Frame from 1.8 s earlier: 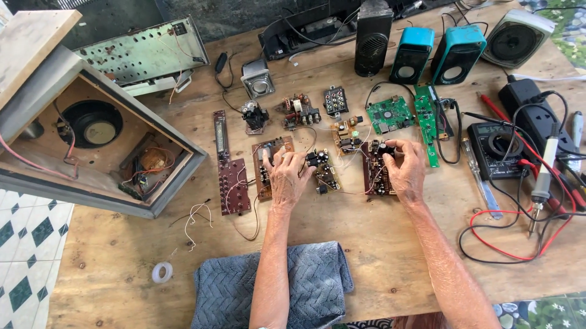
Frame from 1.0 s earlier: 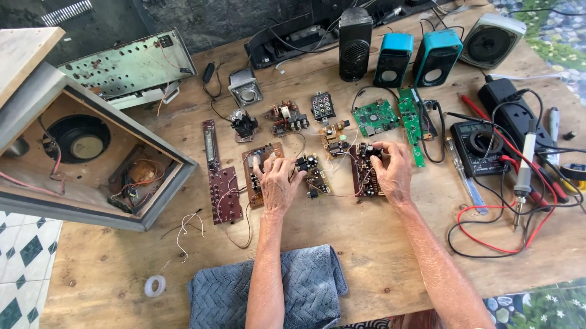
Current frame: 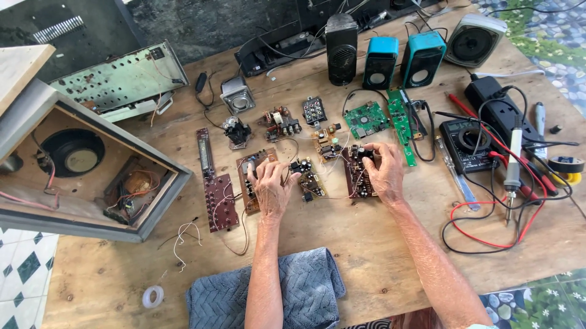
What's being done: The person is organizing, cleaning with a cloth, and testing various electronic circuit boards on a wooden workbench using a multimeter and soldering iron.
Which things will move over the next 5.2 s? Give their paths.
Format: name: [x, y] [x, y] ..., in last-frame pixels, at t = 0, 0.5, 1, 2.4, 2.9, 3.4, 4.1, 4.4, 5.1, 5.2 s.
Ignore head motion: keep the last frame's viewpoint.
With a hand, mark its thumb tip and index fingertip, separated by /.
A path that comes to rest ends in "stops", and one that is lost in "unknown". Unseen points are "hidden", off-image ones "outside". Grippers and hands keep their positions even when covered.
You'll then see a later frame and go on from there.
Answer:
tall black speaker: [342, 50] [342, 50] [339, 53] [293, 63] stops
blue and black speaker: [380, 64] [380, 64] [380, 64] [369, 64] [341, 62] stops
blue and black speaker with blue front trim: [422, 60] [422, 60] [422, 60] [422, 60] [422, 60] [417, 59] [377, 52] stops
left hand: [300, 173]/[287, 165] [270, 168]/[263, 156] [261, 167]/[258, 157] [260, 164]/[257, 156] [262, 164]/[258, 156] [263, 164]/[259, 157] [263, 162]/[260, 156] [264, 164]/[261, 157] stops
right hand: [364, 159]/[366, 147] [344, 80]/[347, 61] [322, 41]/[338, 12] [351, 69]/[362, 38] [325, 70]/[334, 32] [403, 56]/[421, 30] [370, 57]/[388, 21] [382, 93]/[382, 92] [370, 175]/[366, 172] [372, 186]/[368, 182]

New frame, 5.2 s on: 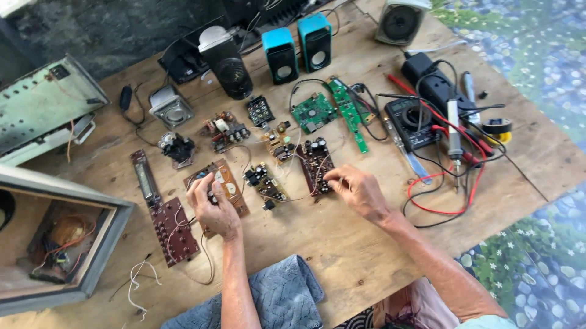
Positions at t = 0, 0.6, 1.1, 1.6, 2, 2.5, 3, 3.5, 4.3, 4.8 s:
clear-handled tester screwdriver: [395, 137] [395, 137] [398, 149] stops
right hand: [331, 180]/[325, 177] [414, 160]/[415, 133] [410, 155]/[419, 130] [303, 189]/[306, 189] [297, 171]/[293, 167] [283, 184]/[280, 181] [270, 217]/[265, 214] [268, 223]/[266, 221] stops

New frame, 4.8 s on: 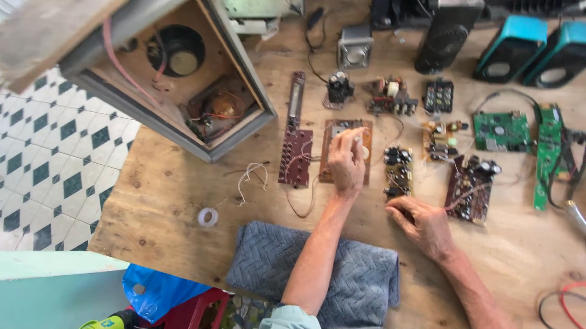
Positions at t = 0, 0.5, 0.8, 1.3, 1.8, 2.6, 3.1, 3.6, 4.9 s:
black multimeter probe: outside outside outside outside outside outside outside [531, 226] [531, 226]
left hand: [359, 140]/[362, 131] [363, 140]/[366, 131] [364, 141]/[369, 132] [367, 138]/[371, 132] [366, 142]/[368, 136] [372, 143]/[374, 135] [373, 141]/[375, 135] [372, 143]/[374, 136] [383, 144]/[380, 135]
right hand: [387, 210]/[385, 206] [389, 209]/[387, 207] [390, 211]/[389, 209] [392, 211]/[393, 209] [389, 217]/[391, 215] outside outside outside outside

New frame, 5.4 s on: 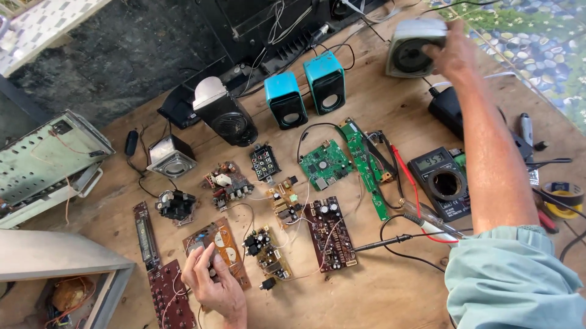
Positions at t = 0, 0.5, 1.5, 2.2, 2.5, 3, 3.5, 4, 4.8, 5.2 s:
silver speaker with round cone: [414, 49] [387, 57] stops
paintbrush with black handle: [526, 133] [526, 133] [526, 133] [526, 133] [537, 129] [558, 122] [536, 248] [436, 290] [431, 288] [431, 288]
left hand: [215, 254]/[211, 245] [217, 252]/[214, 243] [212, 267]/[211, 254] [212, 266]/[211, 253] [213, 261]/[212, 252] stops
right hand: [424, 48]/[443, 30] [404, 63]/[424, 42] outside [566, 143]/[561, 140] [510, 124]/[530, 131] [570, 105]/[579, 100] [583, 272]/outside outside/[453, 326] [562, 193]/[574, 176] [567, 217]/[549, 180]

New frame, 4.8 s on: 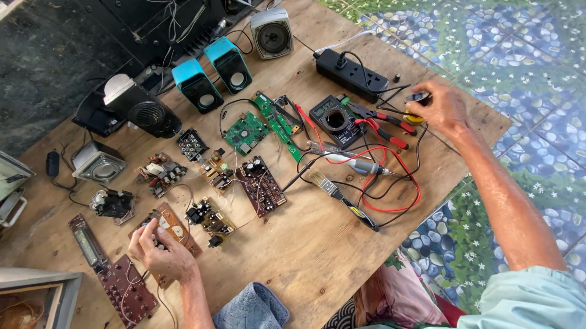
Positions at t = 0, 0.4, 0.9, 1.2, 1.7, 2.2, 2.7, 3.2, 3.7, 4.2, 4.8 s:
yellow solder spool with black tape roll: [418, 106] [416, 111] [440, 128] [444, 134] [432, 148] stops
right hand: [409, 104]/[413, 92] [419, 122]/[402, 100] [439, 139]/[430, 123] [437, 149]/[430, 126] [367, 184]/[361, 173] [328, 235]/[321, 228] [329, 234]/[320, 228] [327, 236]/[319, 230] [327, 238]/[319, 232] [327, 238]/[319, 233] [323, 244]/[314, 237]

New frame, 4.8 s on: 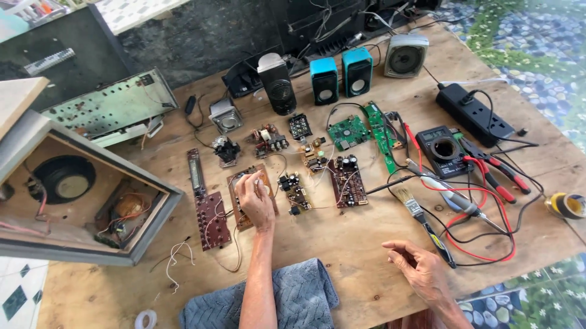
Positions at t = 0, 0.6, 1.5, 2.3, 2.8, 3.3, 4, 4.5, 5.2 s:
left hand: [258, 178]/[259, 173] [258, 178]/[258, 174] [260, 178]/[259, 174] [262, 179]/[261, 174] [260, 179]/[260, 176] [263, 181]/[262, 176] [266, 178]/[266, 173] [271, 176]/[268, 172] [271, 175]/[271, 171]
right hand: [391, 256]/[384, 246] [390, 255]/[384, 246] [370, 241]/[365, 223] [360, 270]/[355, 256] [357, 282]/[362, 256] outside [469, 133]/[507, 102] [495, 110]/[502, 103] [468, 172]/[468, 172]

